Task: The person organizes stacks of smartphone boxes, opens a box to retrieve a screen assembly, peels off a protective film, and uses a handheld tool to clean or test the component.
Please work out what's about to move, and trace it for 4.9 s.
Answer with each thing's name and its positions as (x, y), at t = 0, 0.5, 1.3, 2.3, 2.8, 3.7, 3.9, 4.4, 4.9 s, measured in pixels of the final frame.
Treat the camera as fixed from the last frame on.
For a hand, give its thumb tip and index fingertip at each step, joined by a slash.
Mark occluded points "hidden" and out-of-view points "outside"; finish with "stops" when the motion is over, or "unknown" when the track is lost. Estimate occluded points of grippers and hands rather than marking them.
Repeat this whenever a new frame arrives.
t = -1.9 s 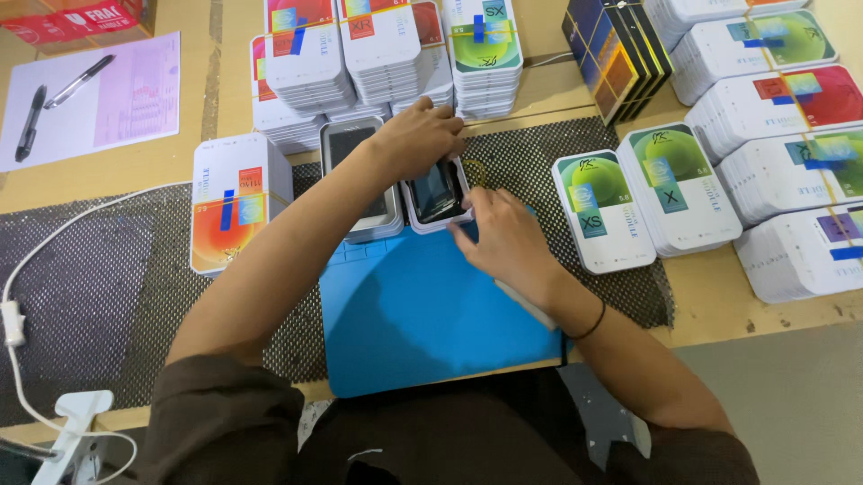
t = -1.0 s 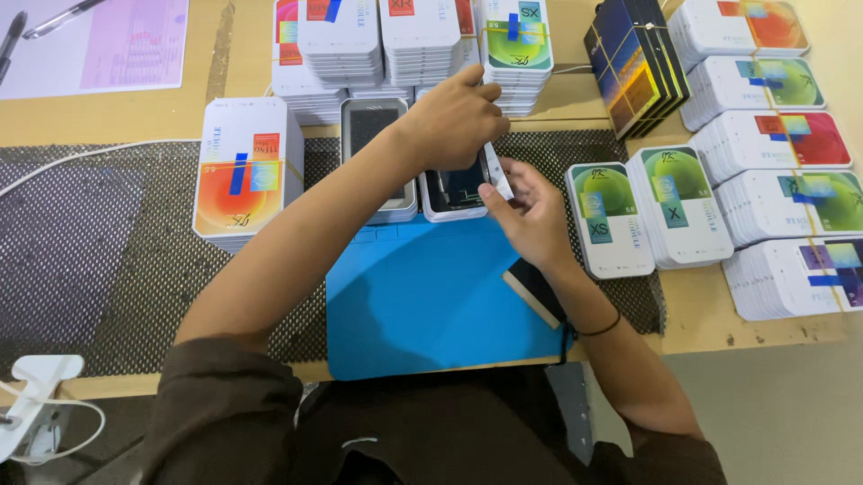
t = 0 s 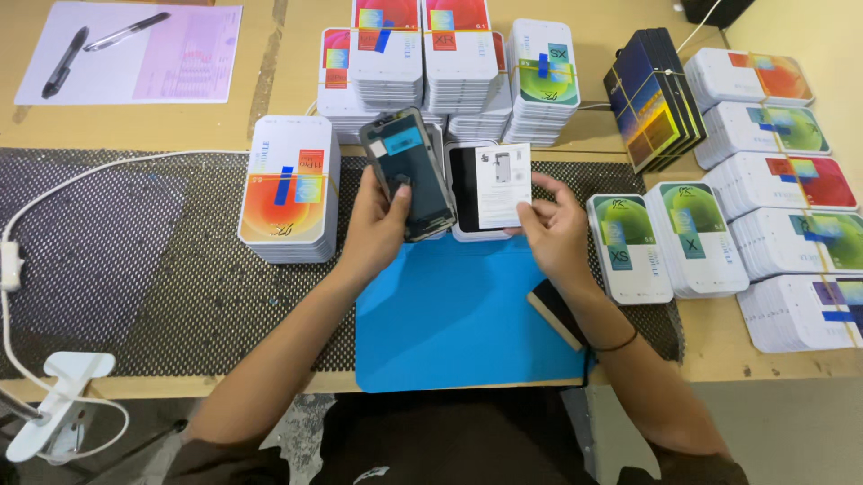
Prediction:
black phone screen assembly: (409, 174) (410, 190) (474, 313) (481, 332) (479, 332) (475, 330) (476, 330) (472, 330) (470, 332)
white instruction leaflet: (503, 186) (475, 188) stops
left hand: (402, 185)/(403, 162) (406, 198)/(411, 175) (451, 313)/(448, 305) (433, 327)/(457, 332) (436, 327)/(449, 323) (438, 334)/(433, 303) (441, 340)/(460, 336) (423, 329)/(436, 321) (449, 339)/(437, 336)
right hand: (520, 207)/(528, 180) (482, 211)/(494, 196) (486, 343)/(481, 321) (465, 329)/(483, 297) (465, 332)/(479, 304) (475, 332)/(480, 307) (475, 332)/(479, 304) (474, 334)/(476, 305) (471, 332)/(471, 307)

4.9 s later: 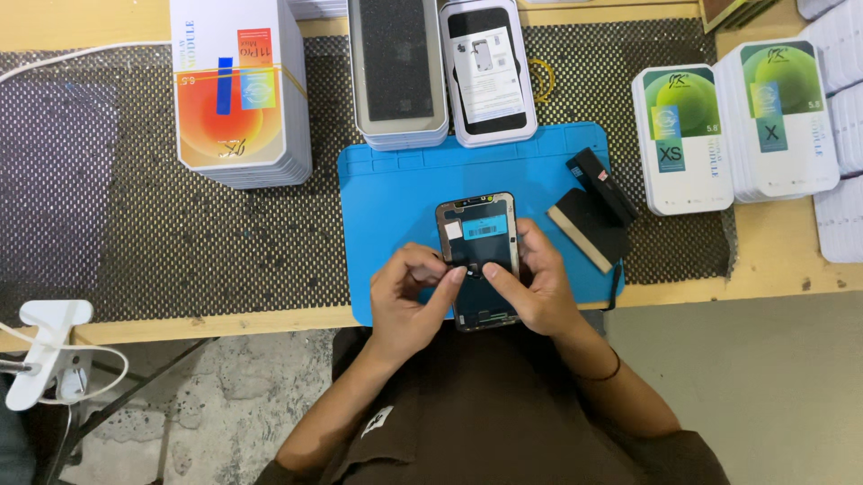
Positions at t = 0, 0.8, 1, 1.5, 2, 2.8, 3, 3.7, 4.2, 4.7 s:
left hand: (457, 271)/(443, 269) (445, 259)/(423, 264) (445, 261)/(420, 261) (447, 262)/(422, 260) (462, 288)/(457, 262) (450, 268)/(445, 263) (444, 264)/(434, 240) (437, 261)/(441, 230) (455, 278)/(434, 232) (423, 251)/(421, 234)
right hand: (483, 263)/(482, 233) (483, 272)/(480, 229) (481, 271)/(480, 225) (485, 274)/(481, 236) (486, 267)/(484, 230) (495, 261)/(495, 225) (496, 251)/(495, 217) (469, 255)/(498, 214) (482, 262)/(486, 206) (454, 316)/(503, 190)

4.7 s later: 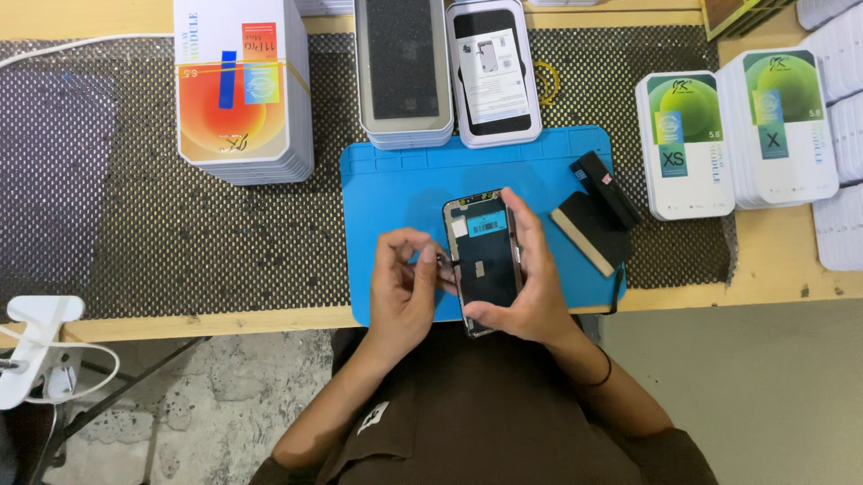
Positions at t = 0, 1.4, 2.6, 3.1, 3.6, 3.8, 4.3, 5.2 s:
black phone screen assembly: (484, 263) (489, 267) (479, 271) (478, 271) (467, 264) (477, 255) (484, 260) (465, 265)
left hand: (427, 253)/(426, 236) (425, 261)/(430, 243) (467, 261)/(463, 274) (469, 262)/(462, 275) (484, 276)/(434, 235) (432, 258)/(420, 228) (438, 265)/(453, 266) (445, 254)/(445, 223)
right hand: (458, 319)/(509, 193) (481, 260)/(510, 213) (485, 257)/(493, 216) (489, 264)/(495, 221) (492, 262)/(494, 217) (502, 259)/(507, 216) (510, 256)/(511, 221) (486, 265)/(508, 219)

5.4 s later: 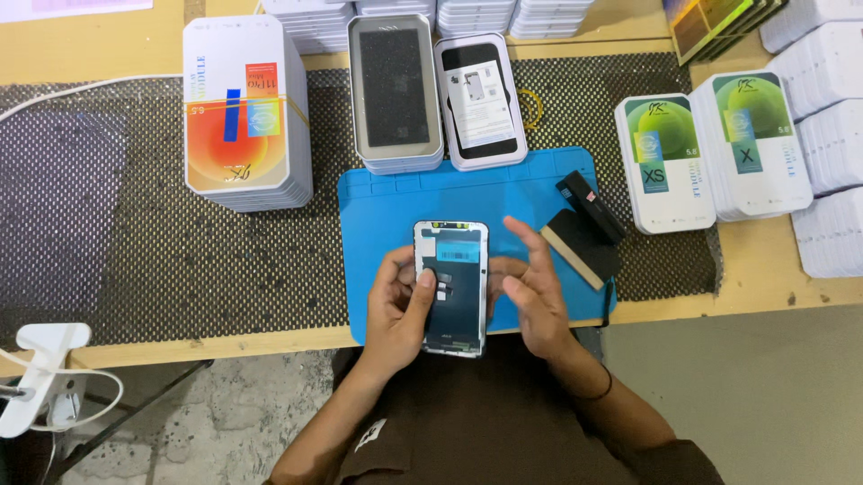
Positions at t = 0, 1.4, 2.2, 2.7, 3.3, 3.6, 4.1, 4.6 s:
black phone screen assembly: (452, 288) (441, 242) (460, 252) (462, 258) (459, 258) (458, 260) (451, 251) (451, 250)
left hand: (428, 272)/(435, 246) (467, 309)/(432, 247) (473, 327)/(431, 248) (470, 325)/(434, 251) stops
right hand: (509, 282)/(511, 220) (586, 297)/(581, 285) (577, 265)/(574, 264) (574, 267)/(568, 267) stops

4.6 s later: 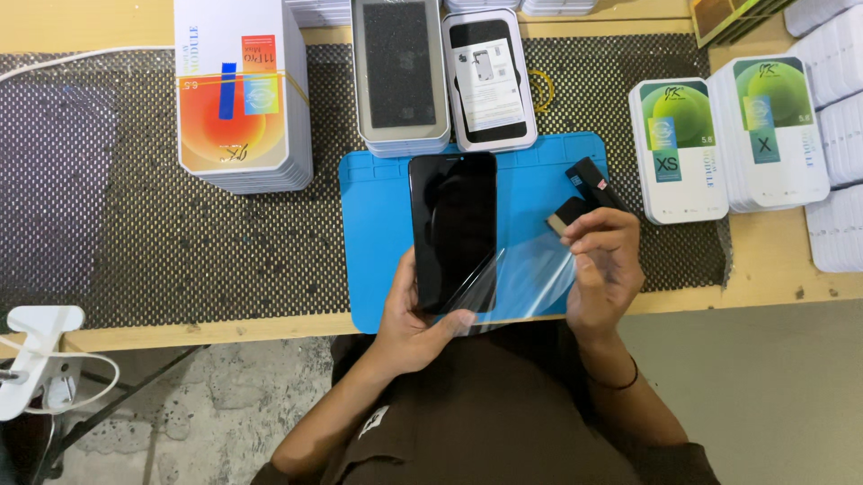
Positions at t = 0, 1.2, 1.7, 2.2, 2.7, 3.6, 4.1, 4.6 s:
black phone screen assembly: (454, 233) (449, 234) (443, 238) (425, 214) (452, 217) (453, 229) (462, 249) (455, 259)
clear protective film: (520, 284) (448, 358) (438, 354) (419, 326) (461, 266) (456, 229) (462, 249) (455, 259)
left hand: (466, 312)/(433, 234) (459, 310)/(427, 239) (456, 306)/(425, 237) (450, 287)/(418, 216) (460, 288)/(433, 219) (461, 287)/(452, 232) (454, 276)/(456, 239) (451, 296)/(422, 267)
right hand: (578, 252)/(573, 256) (450, 410)/(440, 407) (432, 400)/(426, 401) (349, 419)/(335, 390) (487, 279)/(486, 285) (530, 240)/(527, 228) (493, 276)/(493, 246) (487, 281)/(481, 257)

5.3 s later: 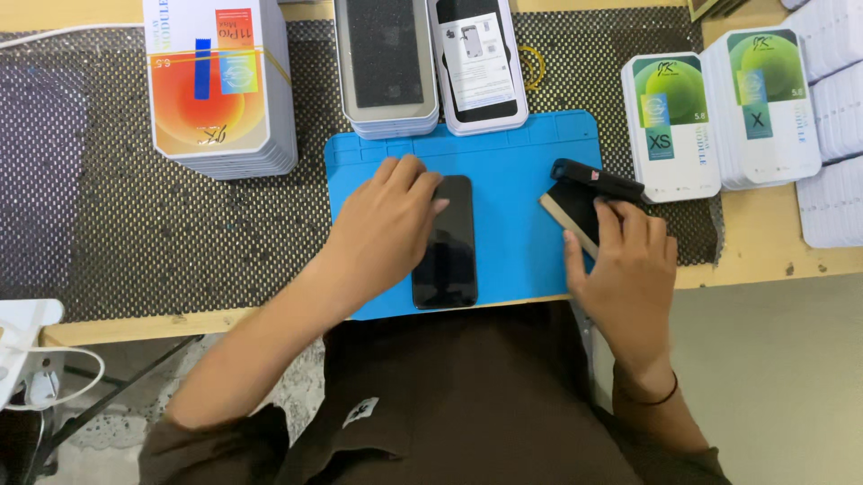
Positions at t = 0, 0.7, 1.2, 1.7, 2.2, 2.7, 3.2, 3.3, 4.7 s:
black squeegee with beige felt edge: (577, 216) (541, 239) (459, 305) (457, 308) (452, 307) (447, 220) (491, 195) (479, 232) (484, 292)
black flashlight with wrist strap: (597, 181) (598, 155) stops
left hand: (440, 203)/(433, 186) (446, 179)/(431, 174) (447, 182)/(426, 178) (458, 175)/(438, 168) (458, 175)/(434, 172) (427, 162)/(429, 151) (414, 174)/(424, 161) (435, 190)/(426, 165) (442, 203)/(428, 176)
right hand: (571, 234)/(598, 208) (554, 250)/(539, 242) (478, 322)/(452, 313) (475, 332)/(454, 318) (464, 320)/(449, 307) (460, 240)/(435, 223) (514, 188)/(492, 165) (488, 226)/(480, 199) (475, 296)/(465, 263)

